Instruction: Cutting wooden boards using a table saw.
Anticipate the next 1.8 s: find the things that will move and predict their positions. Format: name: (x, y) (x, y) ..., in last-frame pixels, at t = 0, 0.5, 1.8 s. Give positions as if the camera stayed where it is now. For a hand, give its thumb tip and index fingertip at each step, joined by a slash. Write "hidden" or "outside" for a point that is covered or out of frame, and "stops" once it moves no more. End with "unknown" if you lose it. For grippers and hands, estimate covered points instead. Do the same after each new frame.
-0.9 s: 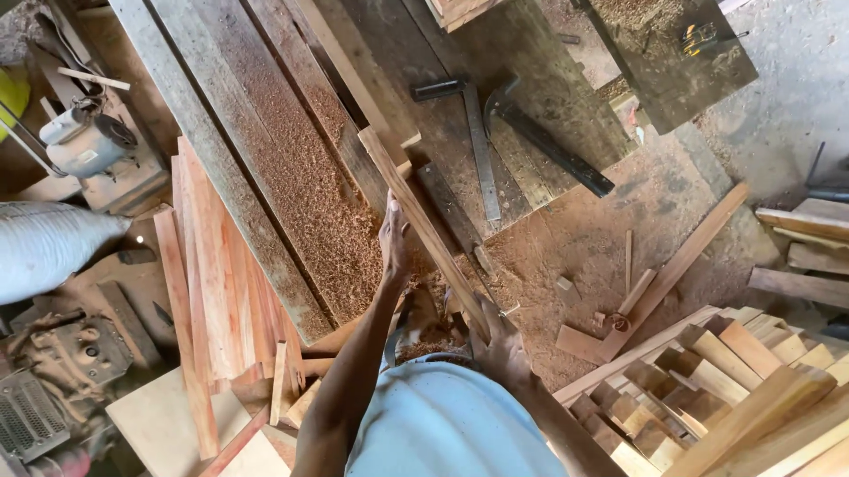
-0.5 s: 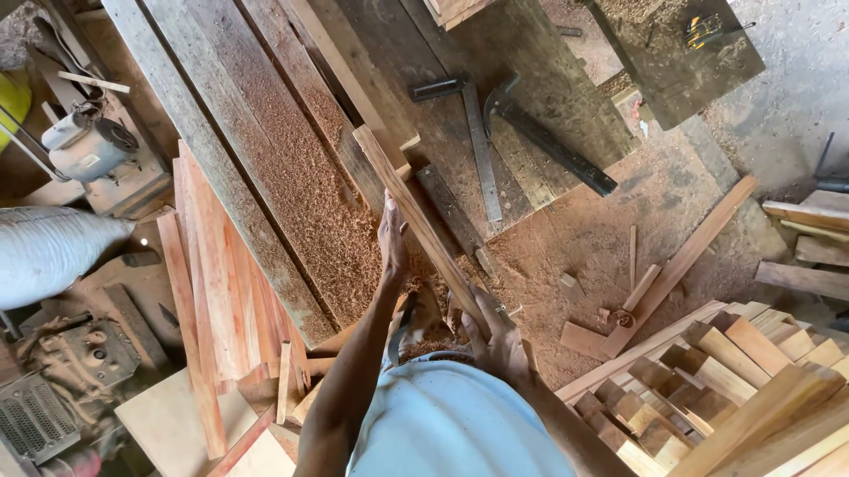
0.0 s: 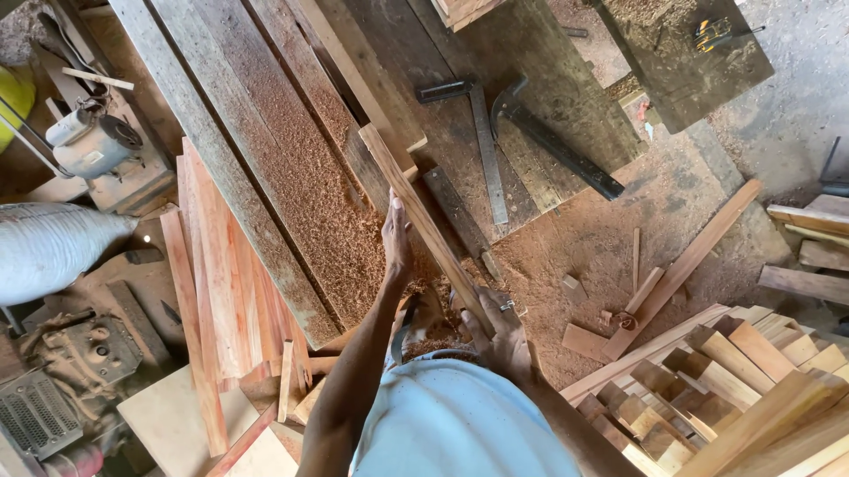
narrow wooden board: (427, 231) (427, 230) (424, 211)
right hand: (467, 313)/(478, 288) (465, 309)/(474, 286) (462, 285)/(473, 261)

